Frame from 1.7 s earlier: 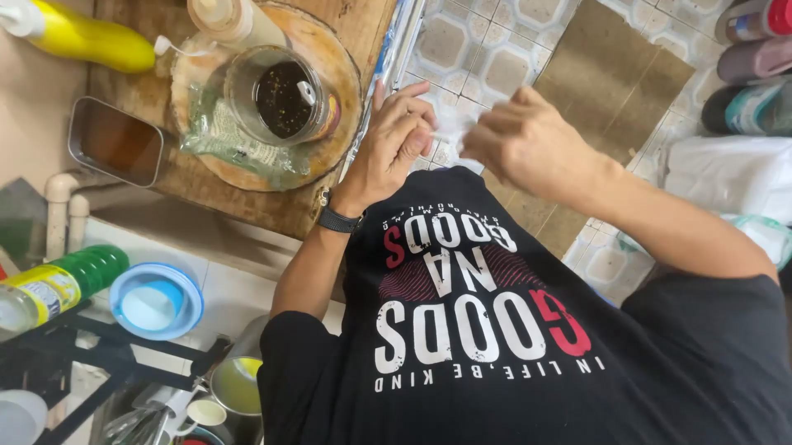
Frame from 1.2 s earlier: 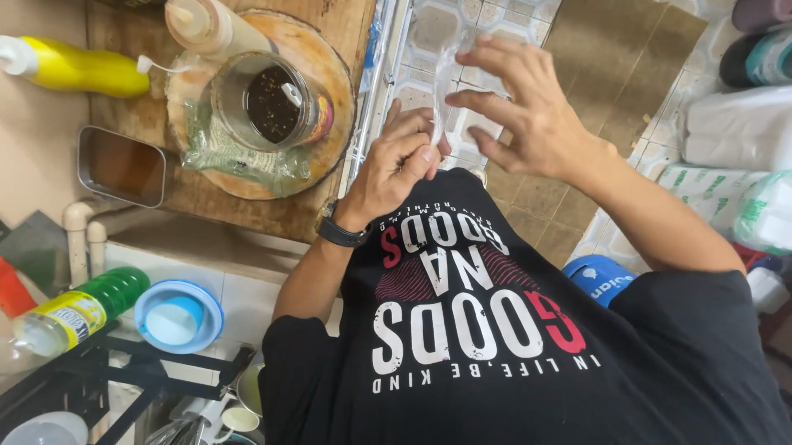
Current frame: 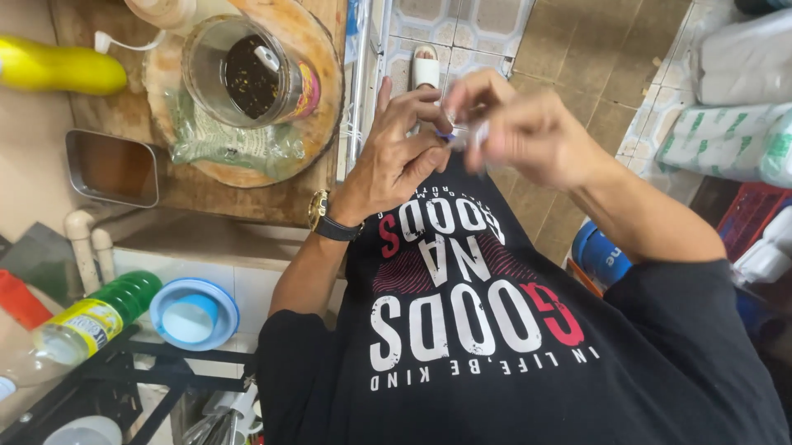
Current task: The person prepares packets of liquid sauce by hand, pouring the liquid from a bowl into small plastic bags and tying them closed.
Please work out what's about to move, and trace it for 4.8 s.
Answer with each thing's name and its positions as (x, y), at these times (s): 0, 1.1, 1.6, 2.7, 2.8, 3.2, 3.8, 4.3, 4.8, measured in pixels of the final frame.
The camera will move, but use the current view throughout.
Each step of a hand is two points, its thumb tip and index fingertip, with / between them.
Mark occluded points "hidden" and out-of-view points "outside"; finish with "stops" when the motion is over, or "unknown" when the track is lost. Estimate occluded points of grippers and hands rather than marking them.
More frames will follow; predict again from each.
small clear plastic sauce bag: (455, 138) (429, 157) (426, 149) (434, 113) (427, 108) (403, 123) (410, 131) (400, 128) (407, 115)
left hand: (442, 156)/(444, 160) (416, 149)/(415, 160) (404, 139)/(404, 150) (407, 132)/(422, 144) (410, 132)/(433, 125) (382, 104)/(393, 71) (377, 126)/(378, 134) (390, 128)/(387, 134) (391, 123)/(398, 125)
right hand: (491, 149)/(474, 163) (464, 199)/(456, 209) (457, 200)/(474, 192) (456, 97)/(450, 96) (435, 66)/(443, 73) (390, 48)/(437, 66) (398, 101)/(406, 102) (409, 129)/(410, 122) (406, 133)/(402, 127)

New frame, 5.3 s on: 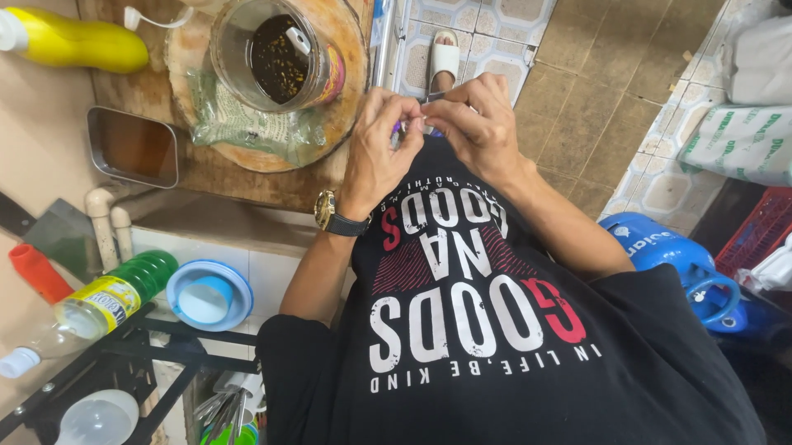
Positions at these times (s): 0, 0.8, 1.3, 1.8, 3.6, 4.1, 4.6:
small clear plastic sauce bag: (422, 119) (447, 126) (457, 122) (437, 92) (412, 51) hidden hidden
left hand: (416, 122)/(417, 118) (419, 123)/(428, 117) (433, 119)/(441, 111) (424, 114)/(426, 101) (376, 111)/(375, 78) (267, 146)/(303, 134) (126, 132)/(116, 130)
right hand: (424, 118)/(427, 105) (434, 117)/(441, 115) (445, 107)/(454, 108) (428, 126)/(433, 104) (409, 46)/(420, 49) unknown

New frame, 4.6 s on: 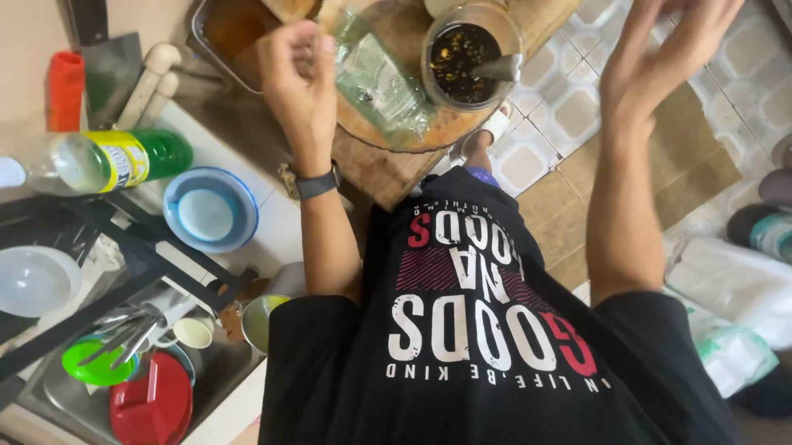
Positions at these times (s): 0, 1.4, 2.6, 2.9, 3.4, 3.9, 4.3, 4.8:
small clear plastic sauce bag: hidden (488, 161) (578, 197) (593, 160) (555, 154) (528, 159) (521, 158) (508, 174)
left hand: (326, 41)/(315, 31) (410, 154)/(401, 108) (605, 183)/(587, 179) (596, 161)/(576, 161) (549, 165)/(550, 127) (507, 152)/(513, 145) (526, 164)/(533, 161) (499, 155)/(501, 176)

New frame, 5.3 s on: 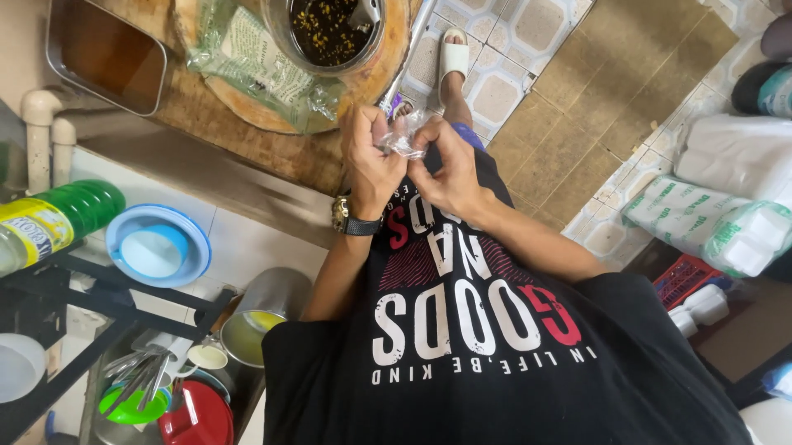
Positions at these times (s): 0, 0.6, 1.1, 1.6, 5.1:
small clear plastic sauce bag: (406, 131) (393, 125) (396, 112) (369, 136) (236, 119)
small metal ladle: (363, 12) (363, 12) (363, 12) (363, 12) outside
left hand: (395, 122)/(383, 134) (369, 111)/(369, 108) (378, 128)/(374, 117) (347, 127)/(342, 117) (182, 78)/(191, 99)
right hand: (408, 150)/(415, 147) (403, 157)/(411, 147) (430, 107)/(414, 92) (382, 160)/(383, 150) (336, 18)/(344, 3)

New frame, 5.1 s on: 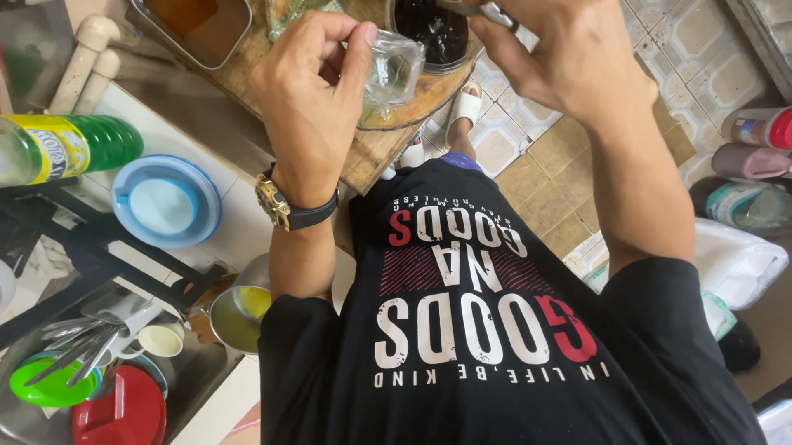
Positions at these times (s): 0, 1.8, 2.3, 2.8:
small clear plastic sauce bag: (391, 72) (412, 70) (422, 76) (421, 87)
small metal ladle: (476, 9) (479, 10) (490, 16) (481, 53)
left hand: (365, 22)/(361, 43) (390, 25)/(382, 45) (402, 10)/(394, 34) (406, 10)/(397, 27)
right hand: (485, 18)/(490, 9) outside/(626, 17) outside/(653, 24) (518, 35)/(546, 73)

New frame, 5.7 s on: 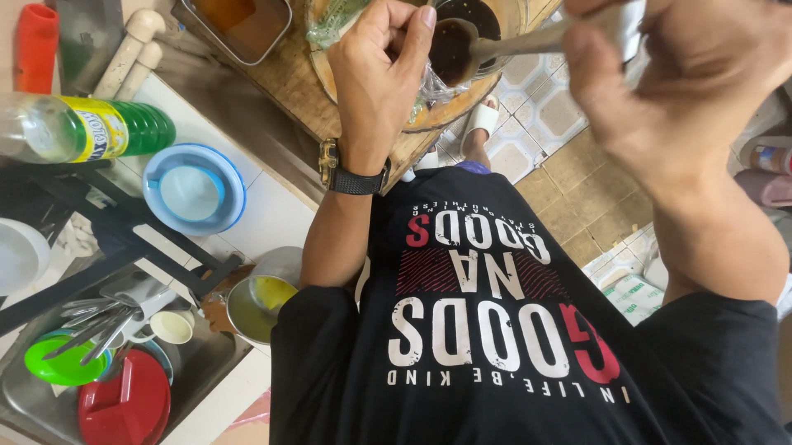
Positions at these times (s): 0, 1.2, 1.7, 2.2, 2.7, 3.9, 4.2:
small clear plastic sauce bag: (438, 82) (461, 80) (527, 132) (647, 197) (678, 271) (589, 284) (602, 319)
small metal ladle: (507, 47) (522, 37) (576, 30) hidden hidden hidden hidden
left hand: (428, 11)/(422, 36) (449, 35)/(445, 55) (554, 95)/(543, 104) (657, 176)/(633, 180) (667, 265)/(680, 248) (584, 272)/(581, 269) (591, 303)/(595, 311)
right hand: (581, 7)/(586, 36) (508, 30)/(505, 27) (567, 131)/(546, 108) (655, 220)/(653, 213) (697, 271)/(705, 270) (620, 278)/(618, 275) (615, 311)/(629, 313)

